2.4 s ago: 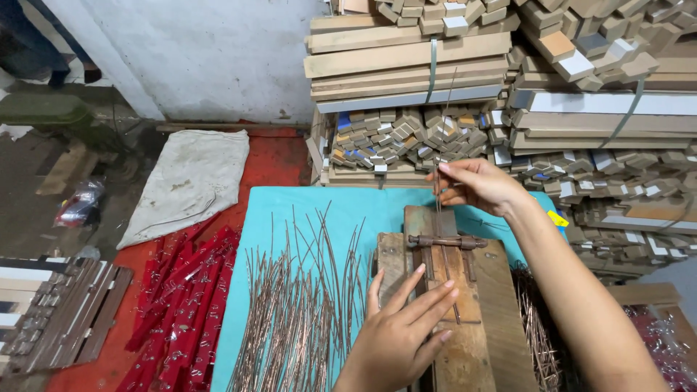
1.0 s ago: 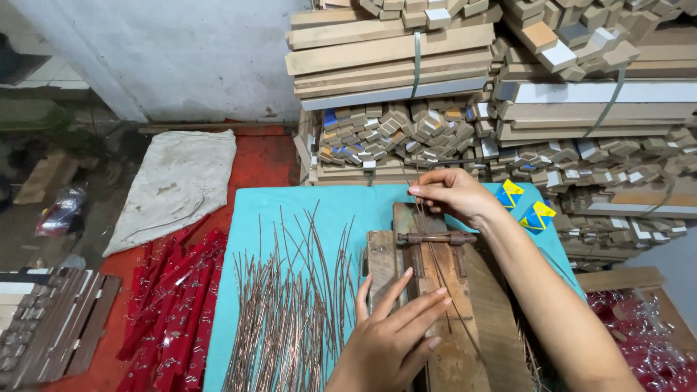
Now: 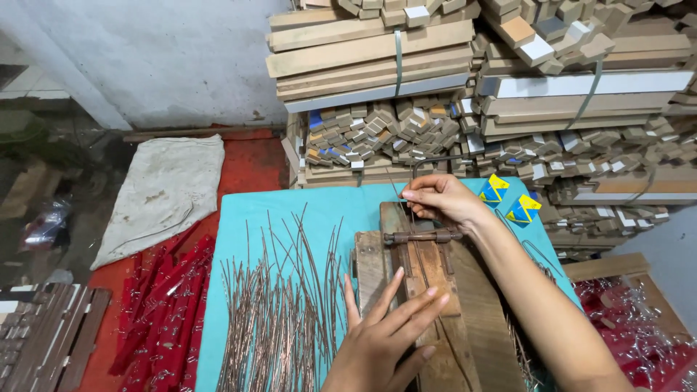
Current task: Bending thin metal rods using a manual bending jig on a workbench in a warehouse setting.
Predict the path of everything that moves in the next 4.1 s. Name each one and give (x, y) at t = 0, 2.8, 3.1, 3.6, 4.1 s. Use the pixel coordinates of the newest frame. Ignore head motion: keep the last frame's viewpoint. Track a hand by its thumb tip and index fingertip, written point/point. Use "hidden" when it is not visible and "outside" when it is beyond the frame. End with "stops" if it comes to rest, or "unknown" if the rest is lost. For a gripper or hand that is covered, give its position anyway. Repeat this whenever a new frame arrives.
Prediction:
bent metal jig lever: (417, 164) (528, 277) (514, 163) (428, 127) (412, 168)
small bunch of thin copper rods: (419, 259) (424, 281) (424, 277) (417, 265) (419, 265)
left hand: (434, 347)/(442, 299) (432, 367)/(424, 306) (432, 361)/(423, 304) (424, 355)/(423, 303) (421, 349)/(421, 300)
right hand: (406, 195)/(405, 195) (531, 389)/(527, 390) (607, 175)/(606, 215) (418, 100)/(415, 97) (419, 193)/(404, 192)

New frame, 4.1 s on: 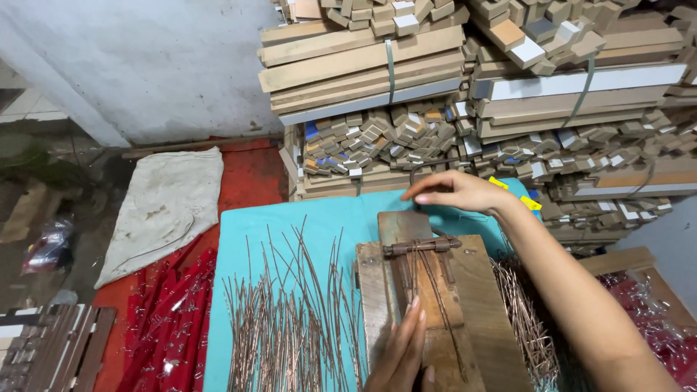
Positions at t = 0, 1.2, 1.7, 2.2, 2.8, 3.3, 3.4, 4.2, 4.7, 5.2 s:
small bunch of thin copper rods: (423, 278) (430, 201) (562, 213) (520, 256) hidden hidden hidden hidden hidden hidden
small bunch of thin copper rods: hidden hidden hidden hidden hidden (294, 362) (301, 362) (422, 325) (417, 344) (416, 353)
left hand: (429, 365)/(426, 314) (312, 377)/(309, 345) (306, 380)/(284, 367) (288, 377)/(283, 374) (280, 378)/(271, 374) (290, 378)/(290, 374) (301, 382)/(302, 371) (406, 356)/(406, 342) (407, 367)/(409, 353) (411, 388)/(405, 370)
right hand: (419, 201)/(404, 200) (435, 161)/(432, 157) (551, 163)/(536, 161) (514, 250)/(506, 242) (510, 330)/(495, 314) (499, 374)/(482, 350) (482, 385)/(468, 368) (460, 347)/(481, 233) (428, 349)/(417, 321) (429, 358)/(414, 327)

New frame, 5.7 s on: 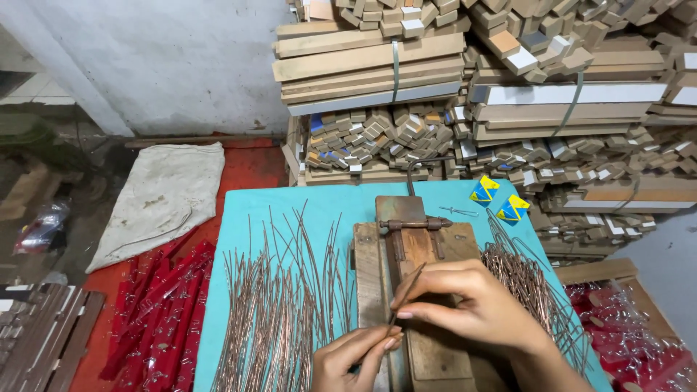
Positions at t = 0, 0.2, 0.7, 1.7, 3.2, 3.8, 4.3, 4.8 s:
bent metal jig lever: (412, 164) (412, 164) (412, 164) (412, 164) (430, 93) (487, 121) (499, 164) (511, 203)
small bunch of thin copper rods: (402, 299) (414, 298) (462, 158) (415, 202) (415, 198) (419, 249) stops
left hand: (393, 339)/(397, 329) (399, 341)/(404, 330) (389, 335)/(398, 306) (417, 330)/(415, 294) (414, 299)/(429, 273) (420, 304)/(419, 269) (456, 346)/(437, 289) (460, 370)/(433, 292)
right hand: (401, 315)/(400, 309) (406, 318)/(411, 318) (464, 153)/(466, 148) (413, 187)/(413, 185) (414, 85)/(421, 85) (534, 176)/(558, 149) unknown

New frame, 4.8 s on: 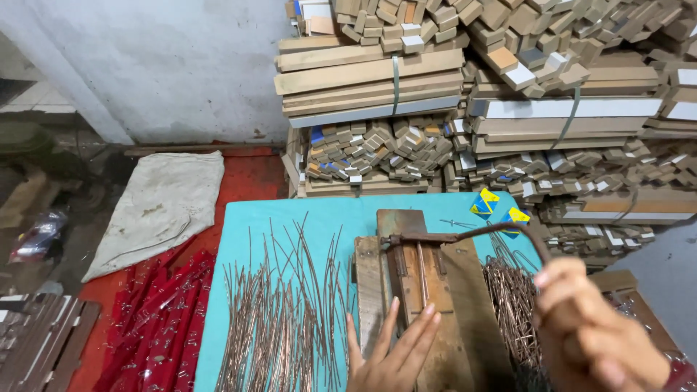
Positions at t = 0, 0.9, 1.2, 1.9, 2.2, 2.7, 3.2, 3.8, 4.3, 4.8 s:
bent metal jig lever: (515, 228) (418, 174) (411, 188) (411, 177) stops
small bunch of thin copper rods: (423, 274) (423, 266) (423, 266) (412, 225) (486, 209) (498, 252) hidden hidden hidden hidden
small bunch of thin copper rods: hidden hidden hidden hidden hidden hidden hidden (313, 318) (369, 281) (389, 262)
left hand: outside/(437, 313) (460, 375)/(435, 309) (455, 367)/(432, 309) (412, 378)/(386, 313) (313, 371)/(294, 353) (299, 376)/(285, 365) (266, 368)/(265, 375) (316, 343)/(317, 323) (367, 302)/(366, 289) (390, 282)/(393, 267)
right hand: (566, 354)/(570, 364) (412, 155)/(406, 157) (411, 193)/(407, 185) (426, 198)/(419, 200) (501, 181)/(492, 181) (507, 271)/(498, 262) (521, 291)/(513, 273) (457, 357)/(457, 324) (385, 344)/(378, 314) (395, 324)/(389, 313)

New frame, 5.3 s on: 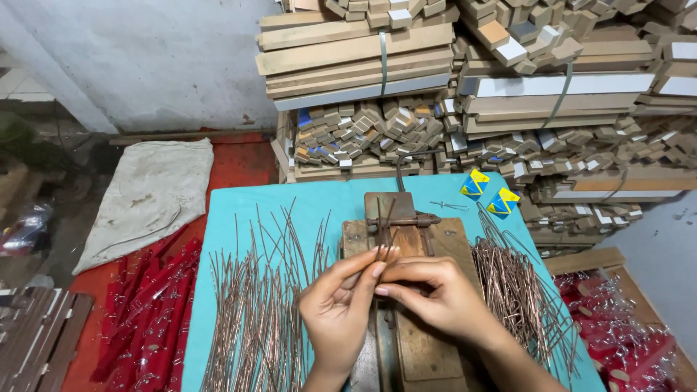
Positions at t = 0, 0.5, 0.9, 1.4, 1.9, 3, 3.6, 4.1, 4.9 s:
small bunch of thin copper rods: (382, 250) (380, 270) (381, 272) (417, 235) (430, 150) (406, 190) (401, 209) (401, 211) (395, 205)
left hand: (381, 269)/(376, 252) (378, 287)/(372, 272) (374, 289)/(373, 282) (318, 302)/(313, 283) (282, 342)/(269, 327) (396, 298)/(397, 259) (415, 304)/(416, 259) (418, 312)/(420, 265) (420, 315)/(421, 270)
right hand: (381, 292)/(375, 283) (374, 300)/(372, 295) (374, 302)/(377, 299) (416, 246)/(411, 244) (428, 159)/(423, 155) (404, 209)/(402, 210) (399, 203)/(388, 205) (393, 195)/(396, 198) (408, 154)/(413, 169)

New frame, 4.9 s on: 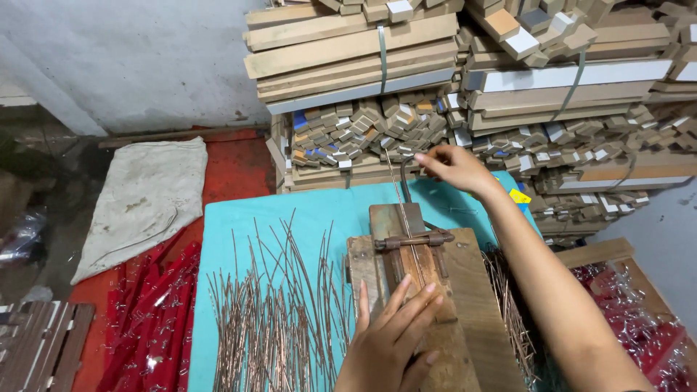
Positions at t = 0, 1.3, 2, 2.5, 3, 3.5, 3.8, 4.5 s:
bent metal jig lever: (404, 166) (503, 160) (522, 221) (535, 263) (488, 123) (413, 160) (402, 172) (401, 171)
small bunch of thin copper rods: (407, 226) (422, 284) (422, 310) (423, 288) (422, 280) (421, 273) (418, 267) (420, 199)
left hand: (440, 349)/(439, 298) (451, 378)/(401, 282) outside/(432, 314) (448, 382)/(428, 307) (445, 376)/(426, 304) (449, 366)/(424, 300) (446, 364)/(420, 297) (358, 373)/(335, 333)
right hand: (415, 161)/(420, 176) (569, 211)/(598, 194) unknown

